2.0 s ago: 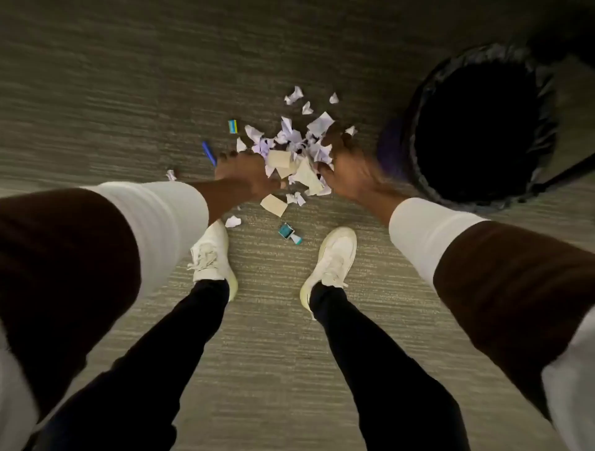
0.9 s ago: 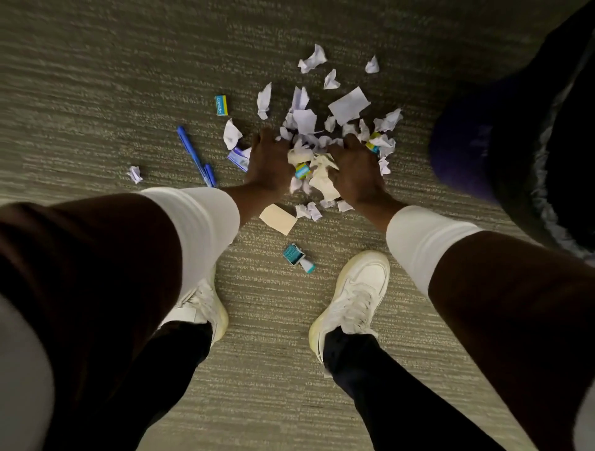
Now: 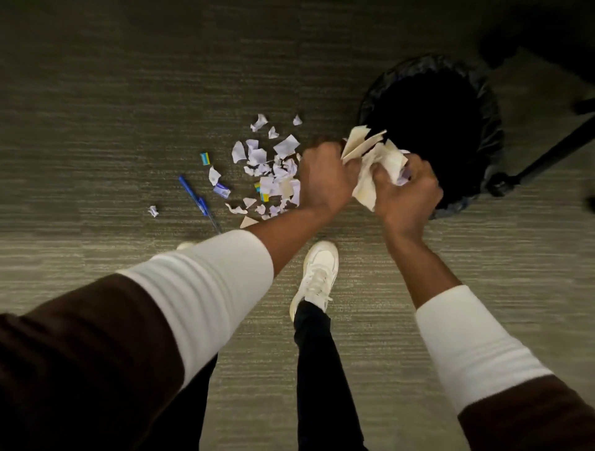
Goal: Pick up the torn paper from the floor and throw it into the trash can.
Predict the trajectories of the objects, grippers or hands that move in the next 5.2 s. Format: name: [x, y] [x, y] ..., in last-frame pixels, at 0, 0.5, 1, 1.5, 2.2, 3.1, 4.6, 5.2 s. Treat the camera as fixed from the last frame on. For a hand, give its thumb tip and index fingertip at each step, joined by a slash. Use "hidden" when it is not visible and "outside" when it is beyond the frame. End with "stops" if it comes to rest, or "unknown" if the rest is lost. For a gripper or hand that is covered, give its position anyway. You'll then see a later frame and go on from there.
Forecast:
bunch of tan and white torn paper: [374, 166] [433, 157] [391, 153] stops
bunch of white paper scraps: [268, 169] [268, 169] [268, 169] [268, 169] [270, 197] [318, 182] hidden hidden
left hand: [355, 160]/[344, 165] [426, 157]/[418, 147] [285, 168]/[285, 171] [266, 200]/[256, 148] [255, 197]/[260, 192] [311, 180]/[311, 179] [265, 230]/[257, 226] [259, 211]/[273, 200]
right hand: [376, 169]/[390, 165] [444, 156]/[453, 144] [326, 184]/[326, 178] [278, 221]/[286, 170] [286, 199]/[281, 184] [330, 201]/[332, 192] [282, 236]/[304, 207] [272, 234]/[297, 198]

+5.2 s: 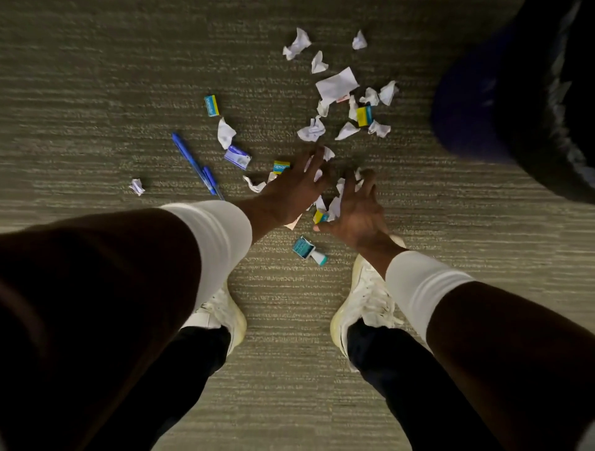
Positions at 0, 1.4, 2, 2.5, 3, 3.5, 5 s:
bunch of white paper scraps with wrapper: [328, 197] [533, 164] outside hidden hidden hidden hidden
bunch of white paper scraps with wrapper: [349, 107] [349, 107] [349, 107] [349, 107] [349, 107] [344, 104] [575, 95]
left hand: [293, 189]/[315, 173] [488, 150]/[480, 148] outside [491, 41]/[475, 58] [313, 200]/[305, 154] [320, 143]/[334, 88] outside
right hand: [313, 225]/[353, 169] [523, 184]/[554, 159] outside [511, 175]/[507, 161] [356, 161]/[384, 109] [341, 138]/[352, 79] outside

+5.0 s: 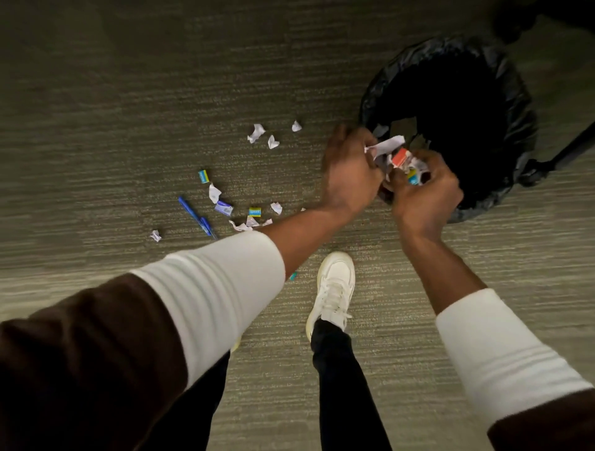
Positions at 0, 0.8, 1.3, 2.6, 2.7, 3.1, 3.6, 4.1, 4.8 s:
bunch of white paper scraps with wrapper: [400, 161] [400, 147] [400, 147] hidden hidden hidden hidden hidden hidden
crumpled white paper scraps: [262, 137] [262, 137] [262, 137] [242, 178] [244, 183] [273, 187] [391, 161] hidden hidden
crumpled white paper scrap: [297, 126] [297, 126] [297, 126] [297, 166] [297, 169] [309, 200] [427, 174] hidden hidden
left hand: [363, 161]/[366, 154] [364, 152]/[376, 150] [252, 163]/[249, 158] [234, 183]/[241, 179] [235, 189]/[243, 185] [261, 194]/[270, 188] [383, 167]/[385, 153] [352, 191]/[359, 190] [213, 226]/[201, 216]
right hand: [399, 164]/[410, 154] [392, 183]/[382, 177] [305, 214]/[308, 202] [299, 155]/[300, 155] [302, 168]/[300, 169] [308, 204]/[299, 200] [413, 176]/[415, 166] [398, 202]/[395, 189] [256, 228]/[292, 203]

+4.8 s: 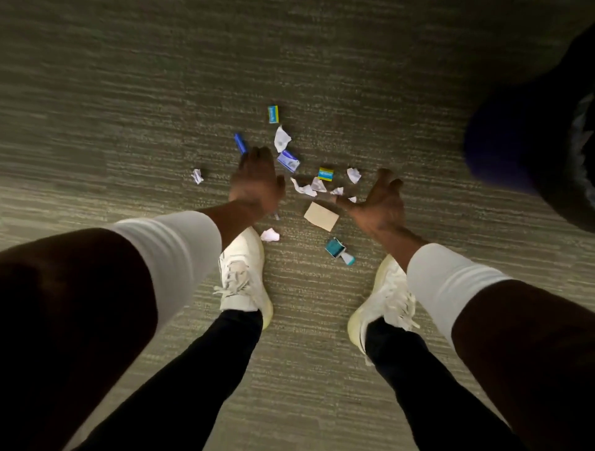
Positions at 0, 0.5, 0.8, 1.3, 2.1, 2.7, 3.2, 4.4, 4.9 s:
tan cardboard piece: [321, 217] [321, 217] [321, 217] [321, 217] [321, 217] [321, 217] [321, 217] [321, 217] [339, 215]
white paper scrap and purple wrapper: [285, 151] [285, 151] [286, 142] [297, 161] outside hidden hidden hidden hidden
bunch of white paper scraps with wrapper: [324, 183] [317, 182] [304, 181] [340, 191] outside outside hidden hidden hidden
left hand: [281, 179]/[267, 164] [297, 175]/[297, 146] [289, 168]/[291, 153] [299, 178]/[295, 167] outside outside [376, 237]/[377, 240] [275, 233]/[268, 230] [271, 230]/[272, 232]
right hand: [335, 194]/[384, 173] [301, 195]/[337, 164] [308, 190]/[306, 170] [339, 199]/[340, 192] outside outside [424, 209]/[432, 222] [331, 218]/[339, 202] [338, 219]/[342, 213]

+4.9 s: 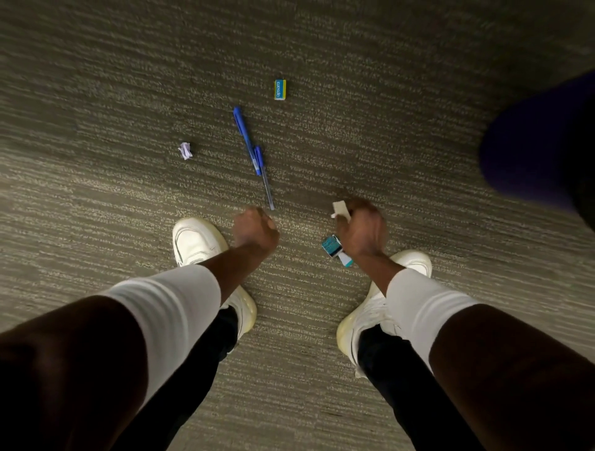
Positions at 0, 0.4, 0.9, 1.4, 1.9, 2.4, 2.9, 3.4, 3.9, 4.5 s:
tan cardboard piece: [341, 210] [369, 206] [370, 204] [423, 235] outside hidden hidden hidden hidden hidden
small crumpled paper ball: [185, 151] [185, 151] [185, 151] [185, 151] [185, 151] [185, 151] [185, 151] [185, 151] [185, 151] [202, 159]
left hand: [264, 219]/[265, 222] [275, 219]/[278, 219] [270, 234]/[277, 229] [284, 240]/[295, 234] outside outside [542, 199]/[574, 207] [194, 182]/[200, 190] [188, 142]/[149, 122] [202, 160]/[199, 156]
right hand: [339, 214]/[345, 209] [364, 216]/[373, 202] [358, 207]/[367, 204] [401, 242]/[412, 239] outside outside outside [364, 210]/[357, 207] [310, 216]/[308, 216] [294, 131]/[294, 126]

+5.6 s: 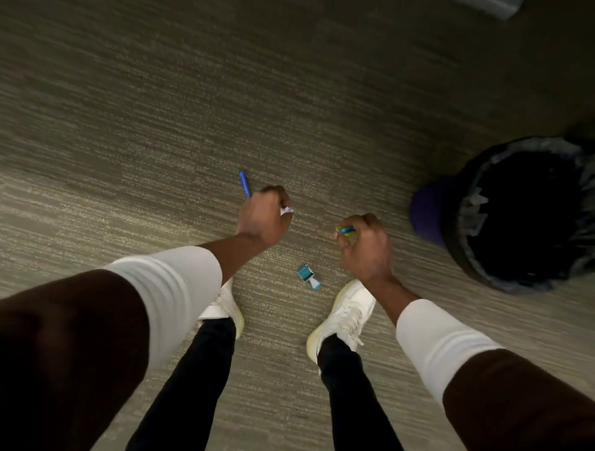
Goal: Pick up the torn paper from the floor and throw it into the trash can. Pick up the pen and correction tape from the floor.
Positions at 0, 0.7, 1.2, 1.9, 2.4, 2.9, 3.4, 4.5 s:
blue pen: [246, 186] [246, 186] [246, 186] [246, 186] [248, 192] [261, 201] [260, 200] [297, 213]
teal correction tape: [309, 276] [309, 276] [309, 276] [309, 276] [304, 273] [304, 273] [305, 272] [342, 271]
blue and yellow wrapper: [348, 231] [514, 248] hidden hidden hidden hidden hidden hidden
small crumpled paper ball: [286, 211] [496, 228] hidden hidden hidden hidden hidden hidden
left hand: [289, 214]/[287, 209] [500, 234]/[488, 225] [428, 256]/[427, 260] [260, 218]/[246, 214] [266, 204]/[246, 197] [273, 213]/[257, 209] [261, 205]/[254, 208] [299, 224]/[289, 220]
right hand: [340, 237]/[343, 227] [506, 255]/[522, 245] [471, 283]/[466, 268] [304, 281]/[311, 261] [303, 280]/[309, 258] [304, 281]/[308, 260] [306, 281]/[310, 259] [332, 281]/[349, 260]

